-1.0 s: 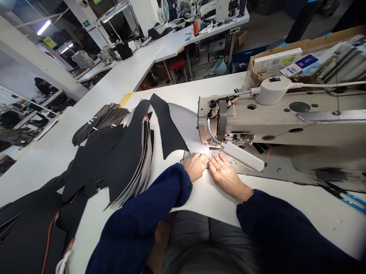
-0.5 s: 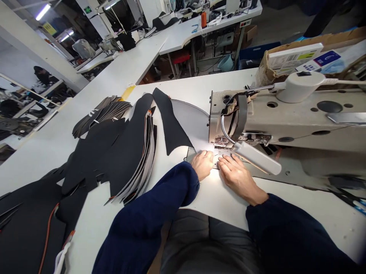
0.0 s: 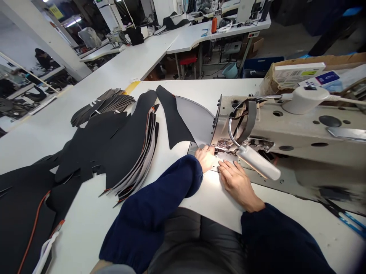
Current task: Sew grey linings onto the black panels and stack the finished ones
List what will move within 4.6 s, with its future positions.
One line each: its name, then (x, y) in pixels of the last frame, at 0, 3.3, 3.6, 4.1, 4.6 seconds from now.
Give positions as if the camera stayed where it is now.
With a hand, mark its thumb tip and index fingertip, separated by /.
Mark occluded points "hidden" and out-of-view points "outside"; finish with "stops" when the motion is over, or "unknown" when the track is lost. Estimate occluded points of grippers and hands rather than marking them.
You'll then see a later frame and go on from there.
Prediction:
black panel with grey lining: (184, 122) (131, 142) stops
black panel with orange piping: (22, 213) (110, 176) (137, 188) (160, 168) (173, 162)
grey lining with black back: (89, 143) (67, 134) (152, 142) (176, 199) (178, 210)
left hand: (211, 159)/(213, 156) (85, 119)/(89, 119) (143, 176)/(150, 174) (200, 157)/(194, 143) (205, 172)/(208, 164)
right hand: (223, 172)/(217, 167) (184, 189)/(169, 181) (177, 183)/(171, 174) (192, 206)/(189, 203) (196, 206)/(194, 204)

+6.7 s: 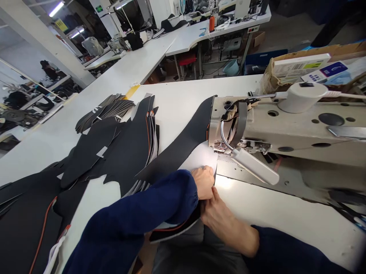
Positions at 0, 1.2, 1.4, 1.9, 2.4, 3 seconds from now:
black panel with orange piping: (177, 156) (181, 137) (181, 134) (179, 131) (178, 128) (171, 133)
grey lining with black back: (192, 171) (195, 153) (196, 147) (197, 141) (197, 139) (193, 136)
left hand: (210, 187)/(211, 174) (206, 179)/(209, 171) (207, 172)/(211, 167) (208, 172)/(211, 170) (204, 172)/(204, 171) (211, 166)/(213, 166)
right hand: (209, 209)/(202, 199) (206, 200)/(201, 197) (200, 202)/(195, 201) (200, 195)/(192, 193) (200, 187)/(197, 180) (210, 183)/(204, 176)

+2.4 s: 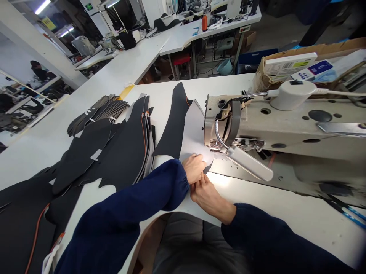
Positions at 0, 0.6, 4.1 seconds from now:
black panel with orange piping: (174, 128) (166, 133) (154, 133)
grey lining with black back: (193, 139) (188, 135) (198, 120)
left hand: (201, 171)/(201, 170) (208, 164)/(210, 164) (204, 168)/(206, 171)
right hand: (198, 186)/(194, 179) (207, 182)/(201, 174) unknown

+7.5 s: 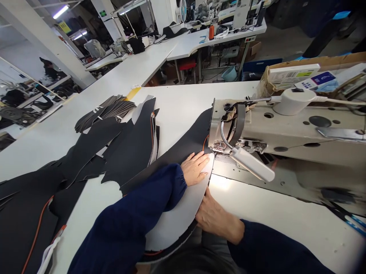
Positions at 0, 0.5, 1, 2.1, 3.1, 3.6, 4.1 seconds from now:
black panel with orange piping: (174, 160) (178, 156) (175, 165) (178, 148) (179, 135) (178, 133) (178, 131)
grey lining with black back: (180, 209) (184, 208) (184, 189) (194, 159) (195, 149) (196, 143) (196, 141)
left hand: (207, 173)/(210, 160) (210, 172)/(214, 159) (205, 197)/(208, 178) (208, 181)/(210, 172) (205, 175)/(207, 170) (207, 173)/(208, 171) (203, 172)/(206, 171)
right hand: (194, 220)/(193, 211) (198, 214)/(194, 206) (193, 241)/(191, 220) (205, 208)/(199, 198) (201, 198)/(197, 192) (202, 192)/(197, 190) (201, 187)/(196, 180)

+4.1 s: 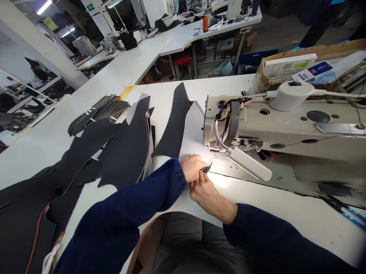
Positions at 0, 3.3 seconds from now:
black panel with orange piping: (174, 129) (165, 128)
grey lining with black back: (193, 139) (187, 123)
left hand: (200, 171)/(203, 169) (207, 160)/(207, 156)

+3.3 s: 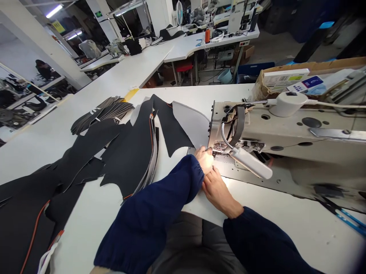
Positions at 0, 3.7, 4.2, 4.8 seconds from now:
black panel with orange piping: (170, 129) hidden (138, 141) (138, 141)
grey lining with black back: (192, 126) hidden (137, 113) (137, 113)
black panel with orange piping: (20, 227) hidden (172, 156) (175, 159)
grey lining with black back: (89, 146) (117, 116) (174, 210) (178, 210)
left hand: (210, 162)/(209, 158) (87, 129)/(97, 124) (202, 172)/(201, 156) unknown

